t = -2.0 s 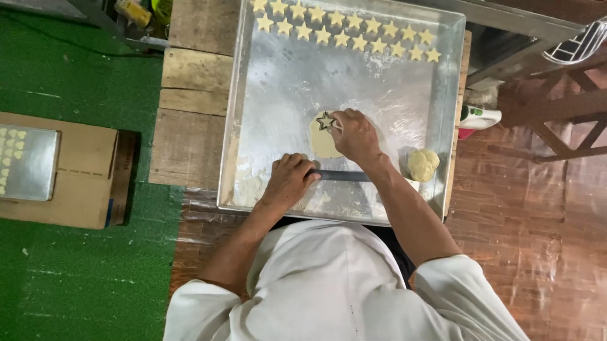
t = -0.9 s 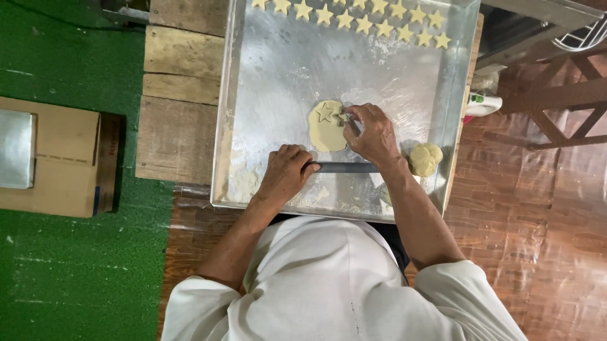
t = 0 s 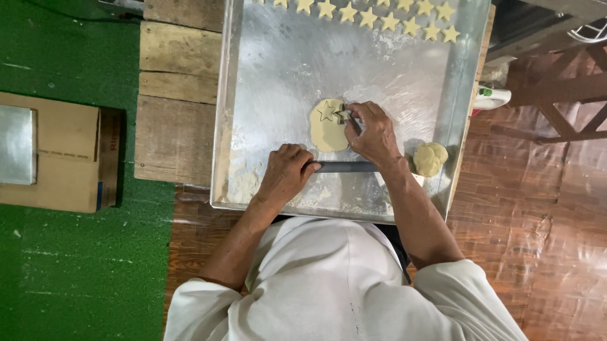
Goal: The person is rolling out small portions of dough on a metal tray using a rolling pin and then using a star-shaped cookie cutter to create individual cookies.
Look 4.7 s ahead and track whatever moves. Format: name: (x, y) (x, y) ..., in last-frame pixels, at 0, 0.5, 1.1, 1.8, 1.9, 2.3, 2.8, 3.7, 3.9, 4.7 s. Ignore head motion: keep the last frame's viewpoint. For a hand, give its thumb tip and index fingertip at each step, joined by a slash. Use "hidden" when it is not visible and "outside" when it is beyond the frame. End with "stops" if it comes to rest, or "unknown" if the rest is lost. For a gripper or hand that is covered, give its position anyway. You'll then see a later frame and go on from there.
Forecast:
star-shaped metal cookie cutter: (342, 115) (343, 113) (343, 113) (348, 123) (338, 128) (327, 131) (324, 131) (324, 126) (323, 127) (322, 119)
left hand: (318, 164)/(311, 164) (320, 177)/(312, 166) (318, 178)/(314, 164) (317, 178)/(314, 164) (317, 177)/(314, 165) (316, 158)/(309, 145) (315, 156)/(312, 132) (315, 148)/(310, 131) (313, 143)/(308, 129) (312, 128)/(314, 127)
right hand: (348, 120)/(347, 108) (384, 137)/(379, 132) (366, 153)/(368, 143) (351, 131)/(349, 118) (345, 136)/(342, 122) (332, 142)/(334, 128) (325, 140)/(331, 128) (330, 135)/(333, 129) (332, 133)/(332, 129) (330, 129)/(331, 128)

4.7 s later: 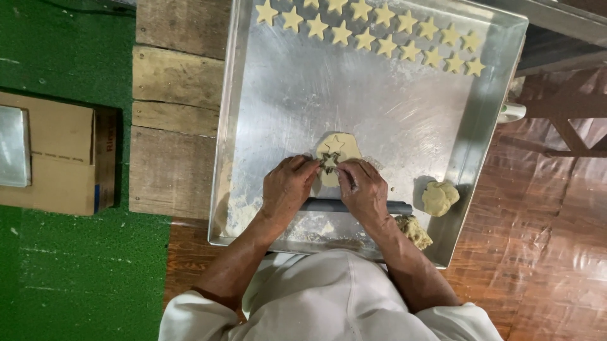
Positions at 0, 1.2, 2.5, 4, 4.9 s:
dark grey rolling pin: (346, 206) (336, 173) (337, 155) (336, 164) (339, 210)
left hand: (318, 167)/(319, 165) (302, 177)/(296, 161) (306, 143)/(295, 142) (308, 170)/(302, 158) (306, 212)/(301, 199)
right hand: (337, 168)/(338, 168) (363, 180)/(367, 169) (365, 160)/(361, 153) (360, 170)/(362, 160) (336, 173)/(339, 174)

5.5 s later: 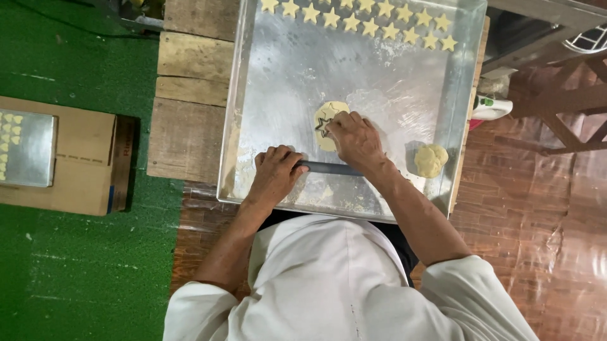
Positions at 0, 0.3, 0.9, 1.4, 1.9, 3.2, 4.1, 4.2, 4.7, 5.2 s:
star-shaped metal cookie cutter: (324, 127) (327, 122) (350, 129) (343, 130) (345, 129) (342, 130) stops
right hand: (328, 132)/(333, 133) (333, 122)/(334, 123) (358, 130)/(354, 132) (346, 137)/(348, 133) (349, 137)/(354, 124) (345, 136)/(350, 125) (340, 137)/(348, 125) (342, 136)/(348, 125) (341, 136)/(348, 125) (359, 180)/(362, 165)

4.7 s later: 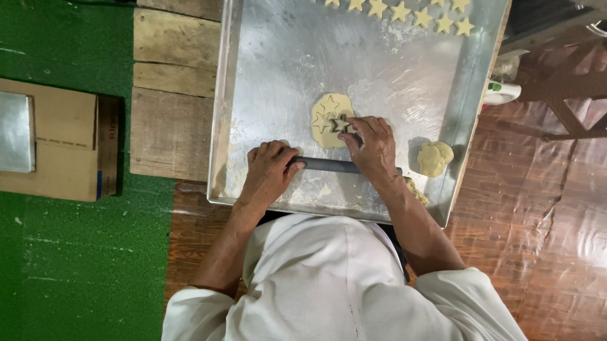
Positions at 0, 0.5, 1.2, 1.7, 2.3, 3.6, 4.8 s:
dark grey rolling pin: (337, 166) (339, 168) (342, 130) (344, 123) (343, 121) (342, 146) (339, 167)
left hand: (303, 165)/(298, 156) (302, 170)/(299, 157) (315, 133)/(302, 122) (317, 118)/(298, 117) (315, 112)/(299, 113) (307, 146)/(298, 134) (308, 159)/(301, 156)
right hand: (341, 131)/(349, 120) (359, 179)/(362, 164) (370, 138)/(371, 128) (373, 125)/(370, 119) (370, 126)/(370, 119) (366, 152)/(366, 141) (344, 128)/(347, 120)

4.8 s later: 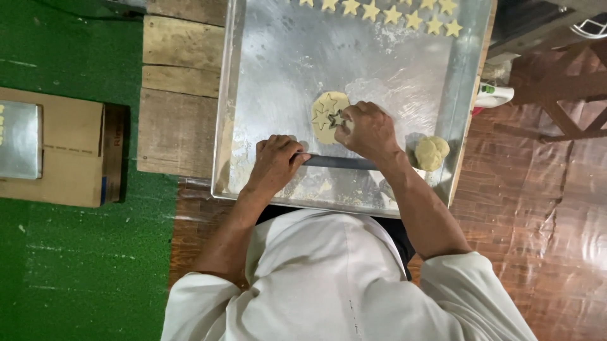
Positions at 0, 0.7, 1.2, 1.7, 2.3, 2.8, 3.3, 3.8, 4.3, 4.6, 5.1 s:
star-shaped metal cookie cutter: (338, 119) (341, 140) (331, 137) stops
dark grey rolling pin: (339, 162) (337, 169) (337, 169) (337, 169) (337, 169) (337, 169) (337, 169) (337, 169) (336, 172) (339, 147) (336, 139)
left hand: (308, 155)/(302, 153) (319, 155)/(317, 152) (322, 148)/(320, 144) (318, 143)/(317, 141) (320, 139)/(319, 139) (320, 139)/(320, 139) (318, 137)/(319, 138) (317, 139)/(316, 138) (305, 184)/(301, 172) (309, 151)/(306, 139) (306, 145)/(301, 134)
right hand: (342, 125)/(345, 117) (342, 149)/(349, 139) (335, 144)/(340, 134) (332, 145)/(338, 134) (341, 138)/(339, 138) (342, 139)/(340, 138) (341, 139)/(340, 140) (351, 142)/(348, 141) (357, 177)/(359, 165) (364, 151)/(367, 144) (362, 142)/(364, 134)

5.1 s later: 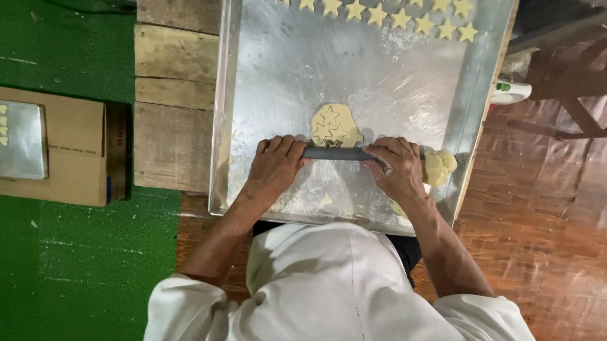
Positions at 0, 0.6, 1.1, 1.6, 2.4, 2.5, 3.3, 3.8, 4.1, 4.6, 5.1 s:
dark grey rolling pin: (338, 153) (338, 140) (338, 152) (339, 141) (339, 143) (338, 149) (331, 195) stops
left hand: (306, 159)/(302, 147) (312, 139)/(295, 138) (310, 159)/(303, 146) (315, 141)/(298, 136) (315, 142)/(300, 135) (312, 152)/(302, 142) (314, 172)/(305, 166) (321, 160)/(311, 157) (319, 158)/(310, 156) (322, 157)/(309, 153) (316, 160)/(304, 147)
right hand: (364, 159)/(366, 151) (369, 137)/(366, 134) (363, 157)/(365, 150) (365, 142)/(365, 135) (365, 146)/(365, 138) (364, 155)/(366, 146) (343, 170)/(348, 171) (340, 159)/(347, 165) (343, 161)/(351, 170) (340, 161)/(352, 169) (340, 164)/(354, 164)

